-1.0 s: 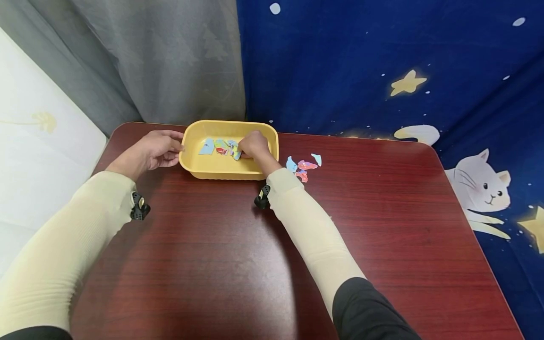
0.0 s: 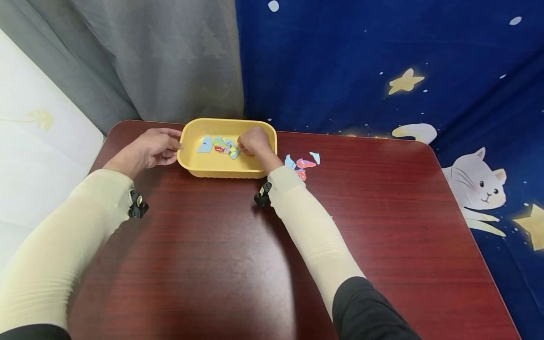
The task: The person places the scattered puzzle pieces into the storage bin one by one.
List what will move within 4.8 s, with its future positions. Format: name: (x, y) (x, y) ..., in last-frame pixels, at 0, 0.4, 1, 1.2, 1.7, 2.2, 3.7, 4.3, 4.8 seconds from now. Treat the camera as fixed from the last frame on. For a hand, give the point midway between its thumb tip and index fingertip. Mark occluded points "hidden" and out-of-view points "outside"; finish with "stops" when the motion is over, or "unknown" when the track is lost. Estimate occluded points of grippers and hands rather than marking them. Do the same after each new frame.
right hand: (237, 143) (245, 129) (259, 124) (266, 126) (282, 136) (294, 151) (297, 175) (299, 173) (298, 170)

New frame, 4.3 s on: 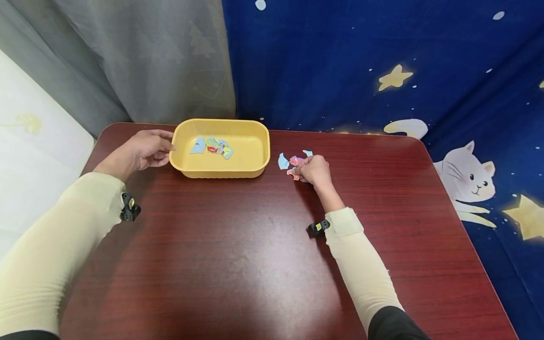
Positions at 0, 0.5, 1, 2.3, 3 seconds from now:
orange-red puzzle piece: (293, 174) (296, 172) (298, 174) (291, 142) (281, 127)
right hand: (292, 171) (291, 168) (291, 169) (290, 138) (282, 124)

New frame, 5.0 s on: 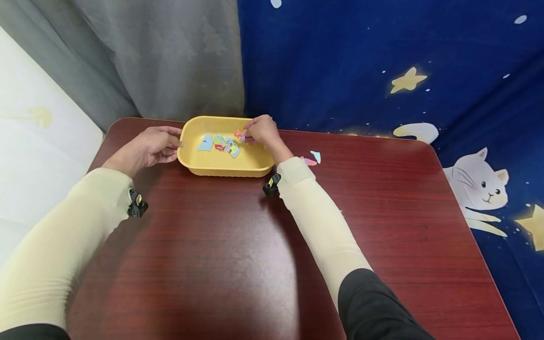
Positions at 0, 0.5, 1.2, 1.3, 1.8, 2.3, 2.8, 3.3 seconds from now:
right hand: (240, 132) (240, 135) (242, 137) (242, 137) (246, 137) (248, 136) (248, 128) (260, 114)

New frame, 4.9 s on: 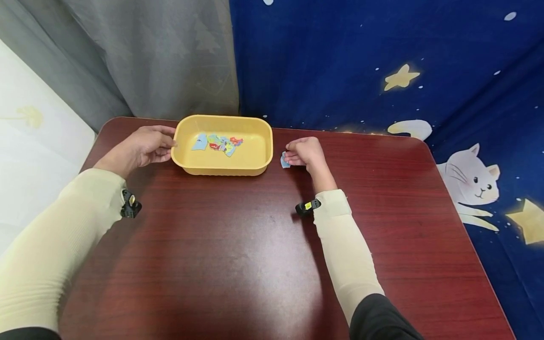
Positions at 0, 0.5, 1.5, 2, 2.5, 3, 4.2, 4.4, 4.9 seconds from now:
light blue puzzle piece: (285, 161) (284, 159) (284, 158) (284, 158) (289, 151) (291, 134) (278, 121) (274, 123) (260, 129)
right hand: (282, 147) (281, 158) (280, 164) (280, 164) (283, 156) (286, 138) (278, 120) (274, 120) (261, 128)

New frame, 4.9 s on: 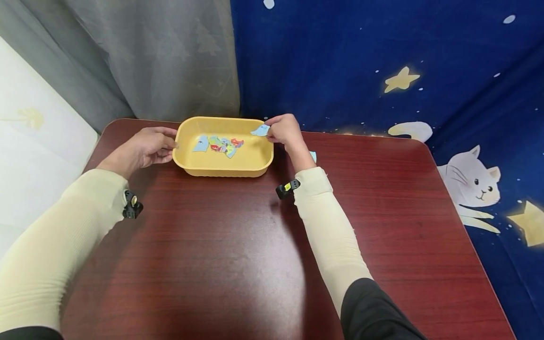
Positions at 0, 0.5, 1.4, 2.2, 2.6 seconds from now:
light blue puzzle piece: (261, 130) (250, 135) (245, 148) stops
right hand: (262, 129) (252, 133) (248, 136) (245, 137) (254, 132)

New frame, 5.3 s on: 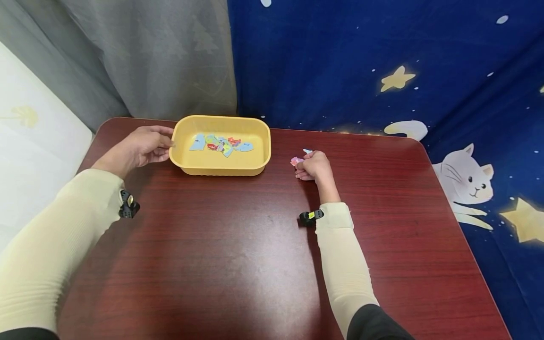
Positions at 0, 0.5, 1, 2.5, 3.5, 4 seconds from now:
pink puzzle piece: (297, 161) (294, 164) (294, 164) (293, 150) (285, 122) (267, 122)
right hand: (294, 163) (293, 164) (292, 166) (293, 152) (287, 124) (269, 122)

